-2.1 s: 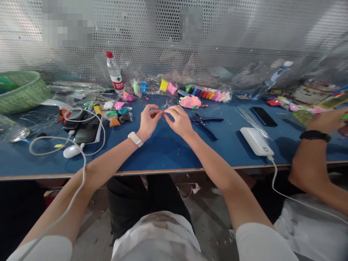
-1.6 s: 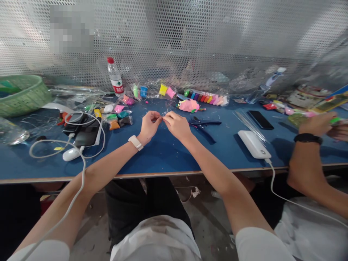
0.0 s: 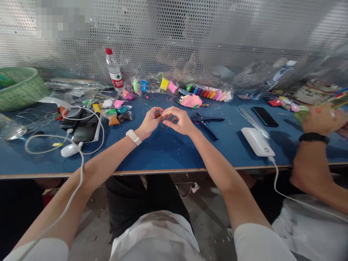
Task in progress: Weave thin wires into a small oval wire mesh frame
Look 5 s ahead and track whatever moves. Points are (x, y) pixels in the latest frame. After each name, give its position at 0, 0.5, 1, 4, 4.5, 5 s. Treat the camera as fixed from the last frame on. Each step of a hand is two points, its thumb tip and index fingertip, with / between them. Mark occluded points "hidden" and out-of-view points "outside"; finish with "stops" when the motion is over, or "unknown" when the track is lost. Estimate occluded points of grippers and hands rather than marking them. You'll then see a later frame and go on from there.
left hand: (165, 117)/(162, 113) (166, 119)/(164, 115) (166, 125)/(164, 119) (160, 118)/(160, 118) stops
right hand: (162, 121)/(162, 118) (167, 132)/(161, 117) (168, 135)/(163, 123) unknown

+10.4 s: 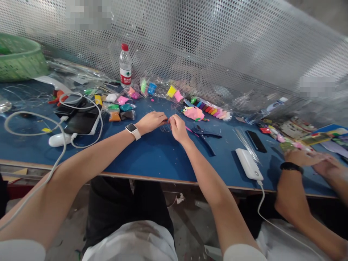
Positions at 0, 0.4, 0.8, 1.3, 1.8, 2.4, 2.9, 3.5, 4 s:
left hand: (166, 122)/(165, 122) (167, 121)/(164, 121) (166, 119)/(166, 122) (166, 118)/(166, 122) (165, 119)/(167, 120) (165, 115)/(168, 118) (168, 117)/(168, 121) (169, 119)/(167, 121) (164, 119)/(165, 120)

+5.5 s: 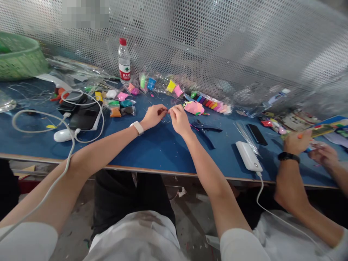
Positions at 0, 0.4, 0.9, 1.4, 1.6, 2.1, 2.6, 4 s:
small oval wire mesh frame: (166, 117) (165, 118) (165, 120) (167, 120) (166, 121) (171, 123) stops
left hand: (165, 112)/(167, 113) (162, 113)/(165, 114) (163, 115)/(167, 117) (167, 124)/(169, 119) (168, 127)/(167, 122) (168, 126)/(169, 127) unknown
right hand: (170, 110)/(167, 114) (167, 111)/(166, 116) (167, 113)/(169, 118) (168, 111)/(169, 118) (169, 115)/(169, 119) (170, 117)/(171, 120) (171, 118)/(170, 120) (146, 135)/(145, 122)

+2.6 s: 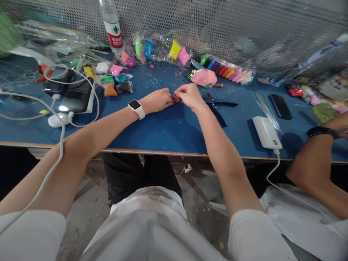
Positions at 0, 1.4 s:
right hand: (175, 94)/(175, 96) (146, 114)/(143, 99)

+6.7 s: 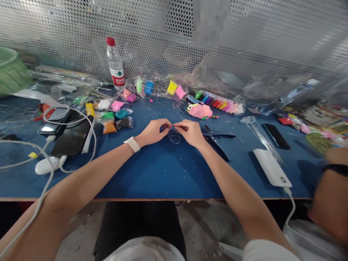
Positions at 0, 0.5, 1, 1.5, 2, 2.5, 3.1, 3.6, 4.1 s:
left hand: (167, 129)/(171, 129) (168, 130)/(171, 130) (169, 127)/(172, 130) (168, 133)/(172, 130) (168, 134)/(172, 130) (169, 128)/(172, 131) (170, 129)/(172, 131) (170, 127)/(172, 127) (150, 113)/(155, 114)

